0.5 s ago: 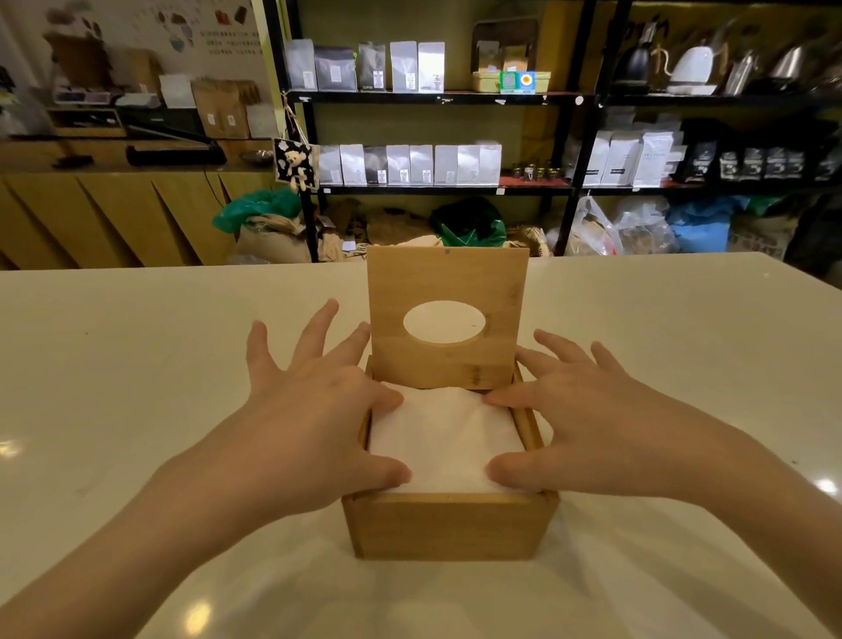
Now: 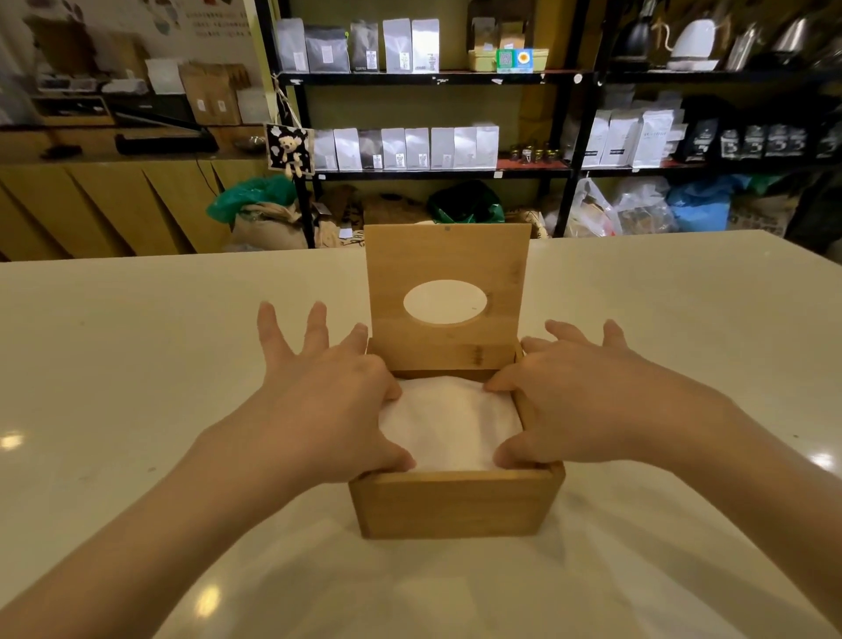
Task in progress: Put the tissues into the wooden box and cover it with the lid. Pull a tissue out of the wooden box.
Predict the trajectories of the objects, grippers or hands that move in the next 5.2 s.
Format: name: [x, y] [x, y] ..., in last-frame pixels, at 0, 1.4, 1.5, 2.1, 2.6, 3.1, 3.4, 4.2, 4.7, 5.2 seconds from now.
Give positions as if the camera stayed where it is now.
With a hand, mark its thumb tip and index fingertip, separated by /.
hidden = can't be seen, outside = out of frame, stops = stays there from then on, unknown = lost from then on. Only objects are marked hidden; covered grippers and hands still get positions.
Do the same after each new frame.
wooden lid with oval hole: [446, 298] [446, 298] [446, 298] [446, 298] [441, 300] [449, 321] [464, 378] [454, 405] [461, 411] [461, 411]
left hand: [423, 449]/[406, 381] [447, 419]/[428, 383] [445, 421]/[430, 383] [429, 411]/[420, 363] [440, 298]/[406, 131] [429, 309]/[436, 250] [423, 391]/[466, 353] [432, 469]/[452, 417] [463, 457]/[449, 325] unknown
right hand: [493, 453]/[480, 392] [441, 425]/[442, 380] [446, 422]/[443, 381] [469, 433]/[448, 390] [450, 300]/[466, 139] [471, 318]/[468, 240] [508, 416]/[491, 326] [515, 474]/[479, 413] [430, 403]/[416, 408] [421, 416]/[414, 418]

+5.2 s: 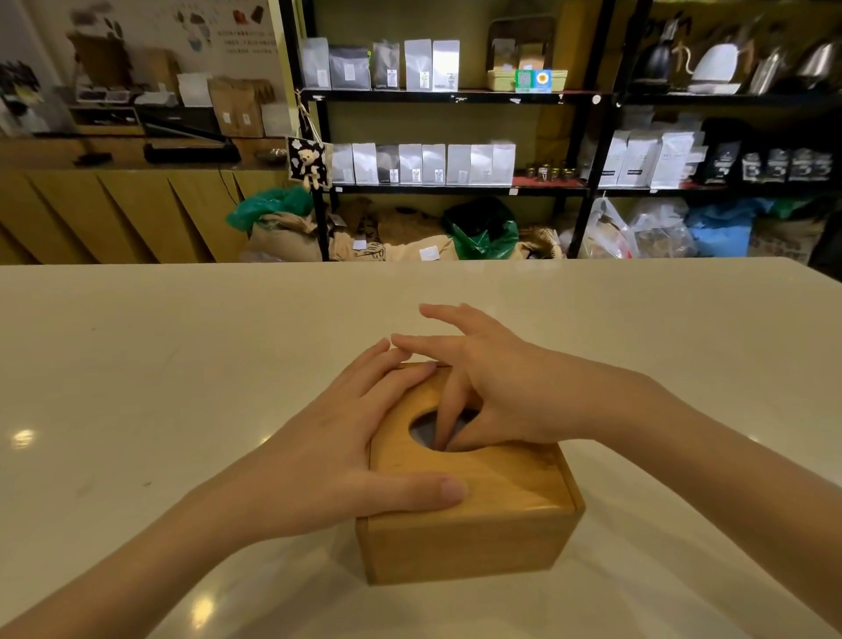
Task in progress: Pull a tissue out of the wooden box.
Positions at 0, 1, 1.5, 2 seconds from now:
single white tissue: [441, 433] [452, 410] [437, 394] [450, 376]
right hand: [422, 445]/[415, 447] [431, 364]/[421, 384] [446, 390]/[486, 373] [492, 328]/[495, 341]

